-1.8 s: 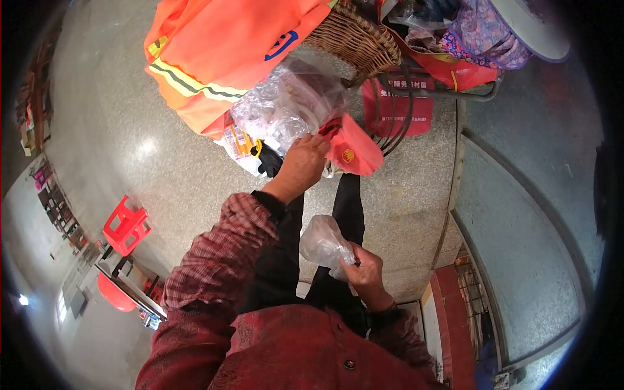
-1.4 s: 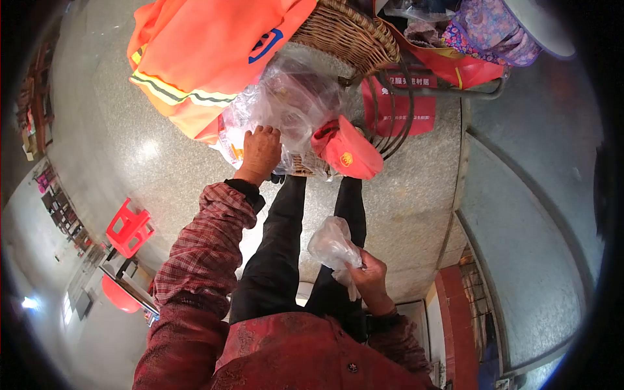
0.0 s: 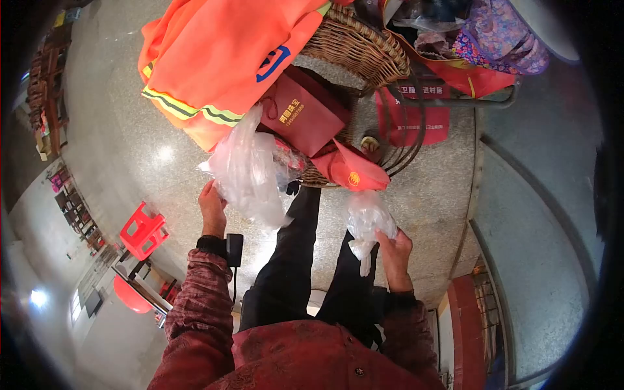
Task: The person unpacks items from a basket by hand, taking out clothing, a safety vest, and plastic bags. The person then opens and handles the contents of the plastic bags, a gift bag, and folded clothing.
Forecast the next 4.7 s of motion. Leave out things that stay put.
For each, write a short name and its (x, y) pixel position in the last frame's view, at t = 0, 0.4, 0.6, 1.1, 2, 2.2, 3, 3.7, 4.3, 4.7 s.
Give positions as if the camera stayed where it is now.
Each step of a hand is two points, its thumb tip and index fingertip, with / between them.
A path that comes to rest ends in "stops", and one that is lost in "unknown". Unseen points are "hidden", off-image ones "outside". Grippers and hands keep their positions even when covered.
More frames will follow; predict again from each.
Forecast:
small knotted plastic bag: (369, 222) (361, 224) (348, 226) (337, 169) (329, 159) stops
large clear plastic bag: (249, 174) (250, 182) (252, 183) (255, 185) (254, 189) (250, 191) (348, 220) (370, 205) (444, 231) (432, 233)
thin pinkish clear plastic bag: hidden hidden hidden hidden (184, 163) (184, 163) (184, 163) (184, 163) (184, 163) (215, 174)
left hand: (220, 181)/(224, 177) (223, 181)/(230, 174) (222, 179)/(232, 173) (222, 184)/(232, 176) (220, 188)/(231, 180) (228, 195)/(238, 188) (225, 206)/(230, 203) (326, 289)/(338, 280) (370, 315)/(384, 301) (263, 194)/(228, 179)
right hand: (382, 229)/(385, 224) (373, 230)/(375, 224) (362, 234)/(363, 226) (354, 174)/(359, 164) (281, 148)/(286, 129) (245, 210)/(248, 193) (460, 252)/(450, 243) (476, 270)/(470, 259) (471, 269)/(469, 259) (458, 272)/(453, 267)

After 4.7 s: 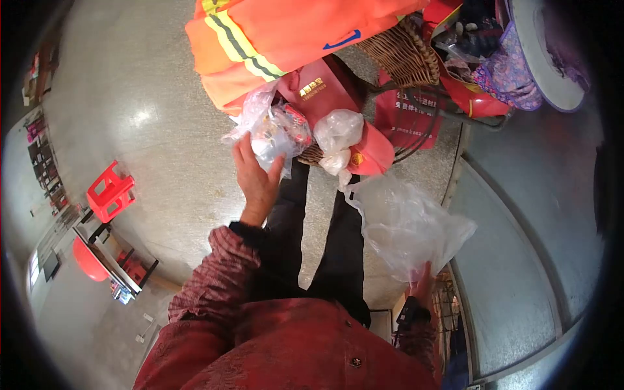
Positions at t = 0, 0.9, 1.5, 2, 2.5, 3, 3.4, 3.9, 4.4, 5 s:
large clear plastic bag: (409, 226) (392, 181) stops
clear bag with red print: (293, 125) (284, 144) (309, 211) (333, 232) (362, 243) (385, 228) (410, 236) (373, 244) (311, 253) (341, 276)
thin pinkish clear plastic bag: (255, 119) (247, 144) (237, 175) (208, 156) (223, 168) (222, 215) (219, 252) (197, 262) (177, 289) (181, 334)
left hand: (285, 154)/(253, 131) (250, 182)/(252, 179) (211, 202)/(221, 200) (195, 175)/(214, 173) (210, 181)/(230, 184) (221, 221)/(231, 219) (238, 255)/(239, 249) (211, 262)/(212, 250) (184, 278)/(187, 269) (184, 318)/(187, 309)
right hand: (435, 261)/(429, 258) (337, 218)/(334, 212) (321, 236)/(313, 236) (342, 269)/(336, 273) (369, 267)/(362, 270) (401, 261)/(390, 264) (419, 266)/(413, 267) (382, 275)/(382, 272) (300, 300)/(305, 296) (331, 337)/(331, 330)

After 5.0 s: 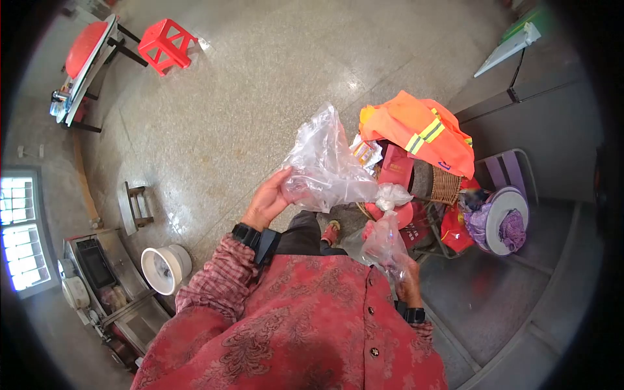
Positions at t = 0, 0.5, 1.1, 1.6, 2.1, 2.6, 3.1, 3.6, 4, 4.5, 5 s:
clear bag with red print: (384, 244) (383, 242) (385, 253) (375, 252) (375, 257) (367, 254) (358, 250) (358, 250) (358, 250) hidden hidden
thin pinkish clear plastic bag: (327, 166) (298, 190) (291, 213) (318, 229) (320, 241) (274, 217) (199, 135) (271, 225) (284, 184) (328, 146) (341, 143)
small orange packet: (361, 152) (361, 152) (361, 152) (361, 152) (361, 152) (361, 152) (361, 152) (361, 152) (361, 152) (360, 160) (363, 169)
left hand: (289, 165)/(303, 165) (263, 175)/(274, 176) (259, 198)/(270, 205) (293, 222)/(298, 214) (294, 212)/(304, 221) (279, 195)/(272, 197) (164, 153)/(151, 142) (260, 224)/(259, 218) (295, 205)/(298, 187) (339, 160)/(343, 153) (360, 153)/(356, 148)
right hand: (400, 254)/(396, 254) (401, 265)/(398, 263) (399, 272)/(397, 268) (391, 276)/(389, 274) (393, 281)/(390, 284) (301, 213)/(302, 192) (298, 150)/(286, 122) (346, 200)/(346, 203) (363, 159)/(373, 160) (361, 153)/(370, 159) (365, 167)/(374, 167)

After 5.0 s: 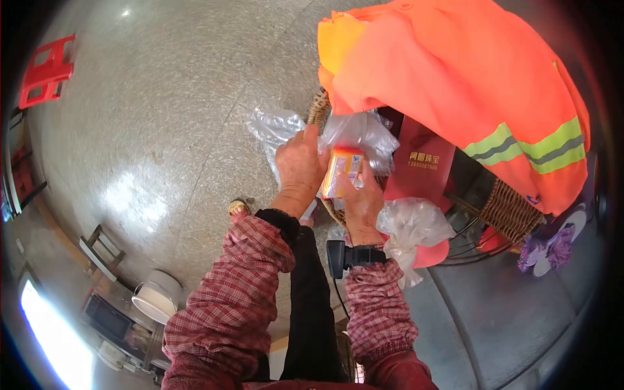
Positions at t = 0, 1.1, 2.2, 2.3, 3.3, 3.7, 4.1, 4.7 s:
thin pinkish clear plastic bag: (275, 135) (289, 183) (227, 296) (229, 312) hidden hidden hidden hidden
white translucent plastic bag: (361, 136) (340, 148) (235, 242) (234, 256) hidden hidden hidden hidden
small orange packet: (343, 172) (334, 186) (353, 179) stops
left hand: (329, 147)/(316, 135) (326, 169)/(329, 172) (197, 262)/(208, 256) (198, 277)/(205, 270) unknown
right hand: (347, 171)/(367, 160) (328, 192)/(349, 168) (343, 241)/(353, 216) (332, 264)/(343, 232) unknown

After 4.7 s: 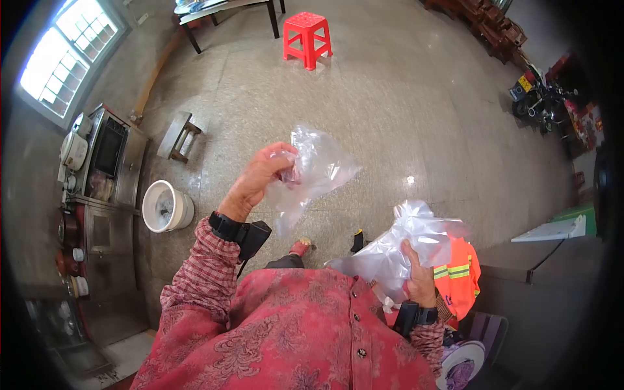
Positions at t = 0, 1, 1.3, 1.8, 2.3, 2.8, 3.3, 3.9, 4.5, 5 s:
thin pinkish clear plastic bag: (314, 171) (366, 155) (373, 164) (335, 244) (348, 248) (357, 251) (315, 258) hidden hidden hidden
white translucent plastic bag: (405, 249) (370, 227) (375, 212) (377, 216) (338, 227) (334, 265) (337, 267) (331, 265) (332, 269) (336, 269)
left hand: (298, 162)/(303, 152) (376, 214)/(364, 201) (388, 268)/(396, 248) (344, 248)/(348, 242) (349, 271)/(347, 261) (336, 280)/(334, 279) (314, 256)/(314, 258) (334, 273)/(350, 252) (332, 279)/(339, 269) (331, 267)/(336, 260)
right hand: (404, 269)/(410, 240) (387, 216)/(377, 211) (385, 221)/(380, 204) (390, 243)/(397, 220) (345, 221)/(337, 215) (330, 270)/(335, 262) (336, 278)/(344, 269) (335, 280)/(333, 272) (340, 284)/(337, 279) (361, 283)/(361, 272)

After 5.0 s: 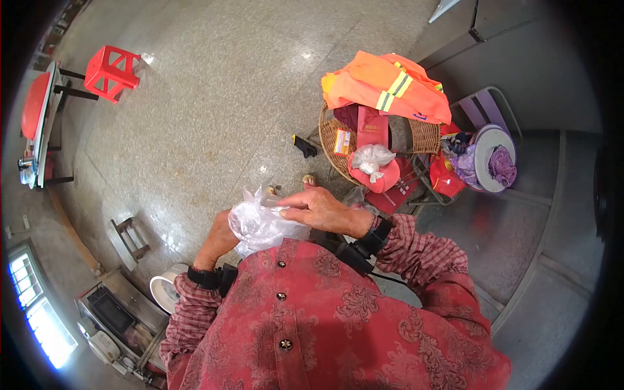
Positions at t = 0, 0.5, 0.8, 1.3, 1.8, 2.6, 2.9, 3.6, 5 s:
white translucent plastic bag: (261, 223) (267, 224) (265, 223) (283, 209) (326, 182) (260, 187) (293, 194) (319, 175) (245, 241)
left hand: (259, 225)/(258, 213) (275, 233)/(273, 212) (257, 218)/(258, 210) (290, 217)/(290, 197) (304, 195)/(301, 185) (244, 184)/(246, 175) (275, 191)/(278, 183) (306, 219)/(302, 160) (242, 219)/(237, 193)
right hand: (290, 214)/(285, 201) (278, 227)/(282, 225) (312, 186)/(310, 177) (310, 192)/(305, 191) (381, 167)/(371, 163) (458, 150)/(451, 152) (384, 184)/(381, 176) (358, 154)/(351, 147) (240, 209)/(236, 202)

